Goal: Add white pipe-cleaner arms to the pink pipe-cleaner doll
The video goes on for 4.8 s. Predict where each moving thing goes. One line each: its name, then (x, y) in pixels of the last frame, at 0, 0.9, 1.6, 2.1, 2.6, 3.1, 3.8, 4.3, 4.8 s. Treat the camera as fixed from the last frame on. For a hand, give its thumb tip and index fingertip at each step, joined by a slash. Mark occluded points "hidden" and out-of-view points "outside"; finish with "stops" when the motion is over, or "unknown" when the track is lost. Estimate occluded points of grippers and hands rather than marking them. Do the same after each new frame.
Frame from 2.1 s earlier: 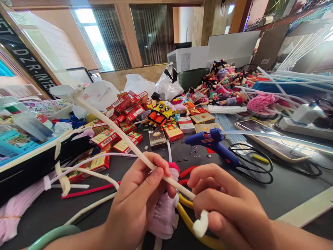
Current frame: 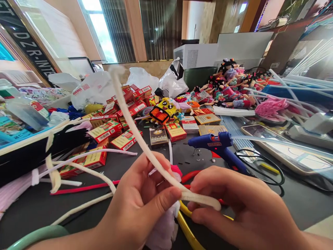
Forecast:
long white pipe cleaner: (156, 165) (132, 160) (132, 177) (129, 182) (128, 180) (128, 178) (129, 177) (125, 179) (126, 185)
left hand: (190, 189)/(170, 173) (183, 184)/(165, 176) (176, 176)/(170, 174) (185, 187)/(161, 191) (186, 179)/(153, 194) (180, 179)/(150, 194) (175, 174)/(148, 190) (181, 180)/(149, 196) (180, 188)/(144, 206)
right hand: (188, 209)/(190, 198) outside/(185, 192) (196, 215)/(190, 188) (192, 222)/(191, 214) (188, 244)/(201, 229) outside/(211, 235) (208, 224)/(230, 241) (208, 209)/(223, 222) (206, 199)/(215, 210)

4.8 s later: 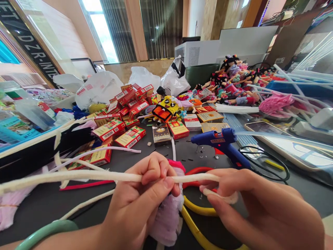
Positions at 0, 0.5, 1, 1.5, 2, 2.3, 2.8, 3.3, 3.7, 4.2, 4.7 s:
long white pipe cleaner: (133, 178) (132, 182) (158, 210) (177, 214) (185, 215) (195, 215) (198, 204) (194, 215) (193, 222) (192, 225) (193, 226)
left hand: (185, 181)/(150, 197) (178, 183)/(147, 205) (194, 192)/(177, 199) (200, 205)/(202, 205) (188, 199)/(207, 211) (185, 203)/(206, 216) (210, 211)/(202, 214) (202, 198)/(196, 207) (205, 197)/(197, 209) (206, 197)/(195, 203) (205, 206)/(192, 198)
right hand: (210, 192)/(220, 202) (203, 191)/(205, 183) (201, 192)/(202, 185) (211, 199)/(203, 203) (212, 200)/(203, 202) (212, 202)/(198, 205) (208, 208)/(198, 218) (203, 197)/(203, 194) (202, 200)/(202, 207) (203, 205)/(192, 212) (203, 202)/(195, 209)

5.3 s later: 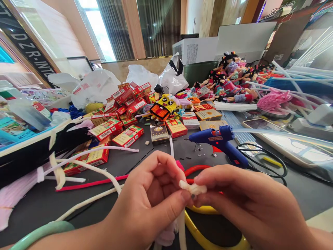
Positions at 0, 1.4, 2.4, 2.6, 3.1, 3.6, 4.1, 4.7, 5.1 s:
long white pipe cleaner: (182, 221) (190, 192) (175, 232) (173, 233) (175, 228) (175, 227) (182, 230) (190, 229) (192, 231)
left hand: (198, 191)/(181, 184) (198, 192)/(179, 182) (206, 201)/(188, 197) (207, 198)/(190, 191) (205, 193)/(197, 196) (207, 198)/(204, 197) (203, 198)/(205, 217) (200, 189)/(198, 208) (203, 194)/(198, 200)
right hand: (197, 195)/(193, 191) (201, 199)/(195, 206) (197, 200)/(196, 206) (199, 199)/(200, 210) (203, 201)/(200, 210) (201, 203)/(200, 214) (205, 205)/(200, 219) (197, 201)/(202, 203) (200, 195)/(210, 198)

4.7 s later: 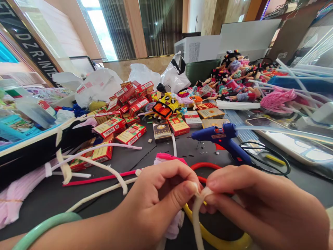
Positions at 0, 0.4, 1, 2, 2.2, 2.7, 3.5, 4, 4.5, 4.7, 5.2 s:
long white pipe cleaner: (196, 219) (198, 220) (212, 220) (220, 218) (242, 200) (247, 199) (242, 186) (198, 90) (130, 188) (132, 197) (129, 172)
left hand: (205, 182)/(203, 200) (209, 186)/(203, 193) (204, 186)/(207, 198) (206, 187)/(203, 182) (206, 182)/(196, 182) (203, 181)/(191, 181) (206, 185)/(189, 184) (216, 203)/(199, 199) (211, 191)/(197, 189) (208, 187)/(196, 183) (206, 187)/(194, 184)
right hand: (202, 194)/(207, 195) (204, 188)/(215, 191) (210, 188)/(209, 194) (215, 184)/(203, 200) (205, 190)/(196, 201) (199, 201)/(194, 202) (210, 190)/(194, 180) (206, 187)/(199, 168) (209, 193)/(178, 173) (205, 194)/(173, 170) (204, 190)/(188, 166)

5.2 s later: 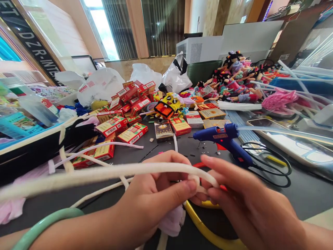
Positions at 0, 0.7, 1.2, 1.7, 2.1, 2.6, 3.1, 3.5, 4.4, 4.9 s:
long white pipe cleaner: (133, 169) (138, 183) (138, 193) (135, 190) (133, 190) (133, 182) (133, 182) (128, 166) (128, 166) (131, 163)
left hand: (210, 184)/(197, 181) (209, 187)/(196, 182) (211, 191)/(196, 180) (208, 182)/(190, 179) (208, 183)/(189, 180) (215, 196)/(185, 194) (217, 196)/(184, 196) (212, 204)/(189, 204) (205, 189)/(187, 190) (209, 194)/(185, 188)
right hand: (206, 188)/(191, 164) (211, 190)/(200, 200) (210, 188)/(199, 197) (210, 186)/(195, 188) (209, 188)/(195, 183) (205, 193)/(200, 205) (210, 200)/(202, 208) (209, 188)/(216, 218) (217, 200)/(197, 196) (229, 203)/(203, 199)

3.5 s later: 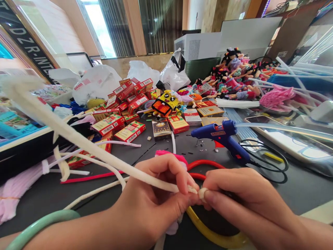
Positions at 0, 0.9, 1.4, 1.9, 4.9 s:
long white pipe cleaner: (122, 165) (122, 166) (125, 162) (143, 152) (143, 163)
left hand: (208, 203)/(185, 203) (201, 188)/(183, 189) (205, 193)/(181, 187) (202, 187)/(182, 184) (205, 188)/(186, 187)
right hand: (206, 186)/(213, 216) (214, 198)/(194, 194) (226, 201)/(200, 198) unknown

